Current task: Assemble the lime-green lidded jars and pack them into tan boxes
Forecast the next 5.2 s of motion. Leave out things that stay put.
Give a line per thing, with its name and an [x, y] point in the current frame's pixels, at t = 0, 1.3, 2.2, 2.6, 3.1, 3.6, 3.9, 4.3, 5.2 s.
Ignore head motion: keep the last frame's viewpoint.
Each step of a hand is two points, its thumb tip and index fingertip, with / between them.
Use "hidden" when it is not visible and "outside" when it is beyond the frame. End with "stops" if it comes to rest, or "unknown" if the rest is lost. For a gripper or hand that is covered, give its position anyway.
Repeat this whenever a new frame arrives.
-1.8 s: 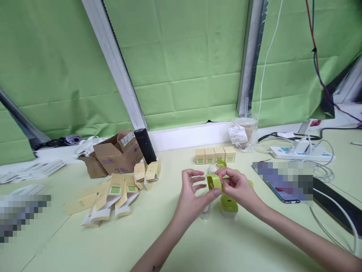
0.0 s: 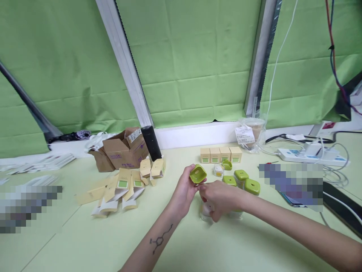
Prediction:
lime-green jar lid: [197, 175] [206, 171] [211, 172] [208, 172] [207, 176] [211, 179] [216, 183] [216, 184] [220, 169]
white rounded jar insert: [207, 207] [214, 178] [219, 178] [210, 179] [211, 185] [211, 189] [216, 195] [215, 195] [223, 179]
left hand: [195, 166]/[200, 169] [207, 171]/[207, 164] [211, 174]/[210, 162] [220, 179]/[210, 159] [223, 184]/[215, 170] [225, 189]/[219, 173] [229, 198]/[226, 175] [228, 196]/[227, 178] [226, 217]/[206, 169]
right hand: [214, 216]/[210, 208] [217, 186]/[218, 176] [221, 182]/[225, 176] [220, 189]/[219, 181] [222, 191]/[217, 177] [227, 188]/[218, 180] [227, 195]/[222, 186] [227, 194]/[223, 189] [225, 188]/[224, 167]

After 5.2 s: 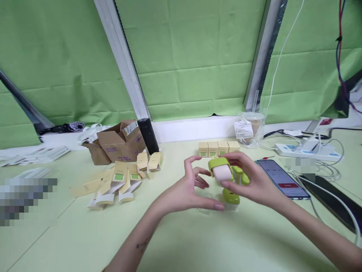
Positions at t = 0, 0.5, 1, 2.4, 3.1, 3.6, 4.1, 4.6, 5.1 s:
lime-green jar lid: [218, 163] [227, 162] [224, 168] [222, 176] [251, 141] [258, 148] hidden hidden hidden
white rounded jar insert: [222, 173] [227, 170] [217, 175] [214, 180] [245, 147] hidden hidden hidden hidden
clear plastic jar base: [205, 206] [206, 202] [211, 181] [212, 179] [245, 146] hidden hidden hidden hidden
tan box with green picture: [154, 162] [154, 162] [154, 162] [157, 160] [215, 156] [229, 165] [227, 166] [223, 166] [207, 157]
left hand: [224, 210]/[205, 163] [204, 217]/[213, 193] [224, 198]/[214, 176] [163, 168]/[161, 164] [199, 164]/[201, 156] [208, 167]/[211, 164] [208, 166]/[219, 167] [210, 167]/[215, 164] [201, 163]/[199, 153]
right hand: [223, 182]/[223, 161] [227, 165]/[221, 159] [224, 179]/[219, 161] [220, 189]/[213, 168] [245, 151]/[241, 135] [251, 161]/[239, 140] [236, 158]/[232, 153] [237, 147]/[222, 154] [216, 197]/[218, 151]

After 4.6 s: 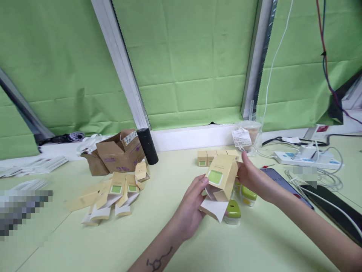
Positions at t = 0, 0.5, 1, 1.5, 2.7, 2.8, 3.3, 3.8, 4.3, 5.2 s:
tan box with green picture: [221, 180] [203, 171] [207, 175] [210, 173] [218, 185] [220, 184] [218, 181] [221, 191] [224, 194] [194, 158]
left hand: [208, 179]/[213, 176] [199, 176]/[198, 165] [208, 183]/[192, 162] [212, 188]/[193, 161] [217, 192]/[201, 162] [217, 193]/[202, 162] [216, 192]/[210, 168] [219, 205]/[221, 179] [220, 208]/[233, 187] [193, 159]/[190, 154]
right hand: [235, 158]/[221, 165] [215, 212]/[216, 163] [223, 195]/[221, 187] [227, 193]/[223, 192] [229, 211]/[228, 161] [229, 210]/[230, 158] [231, 193]/[232, 160] [233, 176]/[225, 176] [228, 178]/[222, 175] [251, 150]/[243, 146]

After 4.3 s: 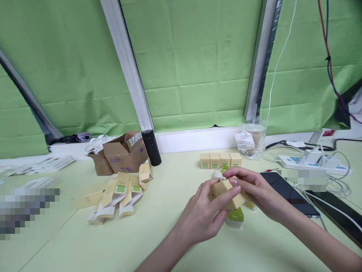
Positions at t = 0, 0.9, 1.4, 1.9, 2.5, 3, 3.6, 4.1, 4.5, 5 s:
tan box with green picture: [227, 194] [197, 159] stops
pile of open tan boxes: [117, 196] [117, 196] [119, 194] [154, 189] [178, 189] stops
lime-green jar lid: [235, 215] [235, 215] [235, 215] [236, 208] [224, 226] [222, 225] [230, 219] [235, 221] [231, 215] [231, 215]
clear plastic jar base: [235, 224] [235, 224] [235, 224] [236, 219] [223, 238] [222, 238] [224, 236] [218, 229] [218, 227] [223, 237]
white rounded jar insert: hidden hidden hidden hidden hidden hidden [224, 235] [219, 227] [221, 226] [225, 233]
small yellow loop: hidden hidden hidden hidden hidden hidden hidden [226, 228] [237, 225] [246, 217]
left hand: [223, 209]/[236, 188] [196, 161]/[193, 156] [135, 173]/[130, 173] [165, 186]/[157, 177] [222, 226]/[209, 185] [224, 242]/[218, 212] [228, 251]/[224, 223] [225, 243]/[221, 221] [222, 241]/[219, 214] [223, 246]/[228, 219]
right hand: [231, 179]/[225, 177] [255, 153]/[246, 148] [255, 163]/[246, 162] [238, 221]/[230, 206] [230, 234]/[220, 212] [280, 184]/[274, 183] [233, 228]/[226, 206] [241, 232]/[228, 210] [240, 223]/[242, 224] [231, 244]/[230, 229]

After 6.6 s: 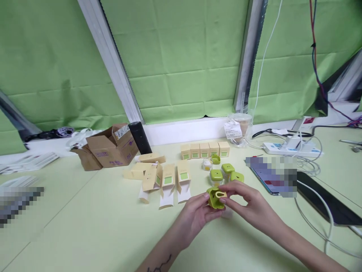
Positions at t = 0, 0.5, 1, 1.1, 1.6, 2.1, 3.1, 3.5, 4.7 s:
lime-green jar lid: [216, 198] [213, 198] [218, 205] [220, 206] [221, 208] [228, 230] [204, 191] [209, 203] [214, 217]
white rounded jar insert: [227, 212] [227, 212] [227, 212] [227, 212] [227, 212] [227, 212] [226, 195] [218, 209] [223, 232]
small yellow loop: [221, 195] [219, 197] [221, 202] [221, 203] [223, 208] [215, 222] hidden hidden hidden
left hand: [209, 195]/[220, 195] [209, 197]/[217, 197] [215, 204]/[221, 206] [216, 205]/[221, 207] [220, 210]/[221, 214] [222, 231]/[216, 224] [196, 187]/[203, 189] [209, 198]/[217, 205] [220, 216]/[225, 226]
right hand: [224, 199]/[219, 191] [224, 202]/[220, 197] [223, 205]/[218, 206] [223, 206]/[218, 207] [224, 210]/[220, 210] [228, 238]/[221, 214] [230, 205]/[220, 191] [225, 216]/[214, 206] [228, 240]/[211, 228]

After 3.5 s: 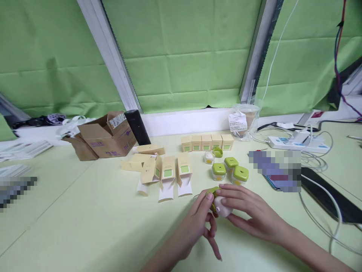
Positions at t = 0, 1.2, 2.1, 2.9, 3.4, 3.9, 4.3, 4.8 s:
lime-green jar lid: [214, 199] [219, 214] [220, 212] [221, 214] [225, 207] [221, 198] [221, 194] [214, 213]
clear plastic jar base: [202, 203] [202, 203] [202, 203] [202, 203] [202, 203] [202, 203] [212, 217] [211, 230]
white rounded jar insert: [223, 206] [227, 230] [232, 226] [231, 227] [230, 219] [225, 207] [218, 204] hidden
small yellow loop: hidden hidden hidden hidden hidden hidden [224, 186] [215, 206]
left hand: [213, 194]/[221, 201] [225, 214]/[231, 223] [221, 211]/[231, 221] [228, 231]/[223, 216] [240, 235]/[232, 210] [226, 230]/[207, 183] [219, 243]/[213, 203] [216, 238]/[214, 215]
right hand: [230, 213]/[220, 203] [233, 238]/[216, 226] [230, 236]/[220, 215] [233, 241]/[220, 233] [232, 242]/[225, 195] [228, 202]/[222, 189] [223, 204]/[231, 196] [223, 228]/[228, 220]

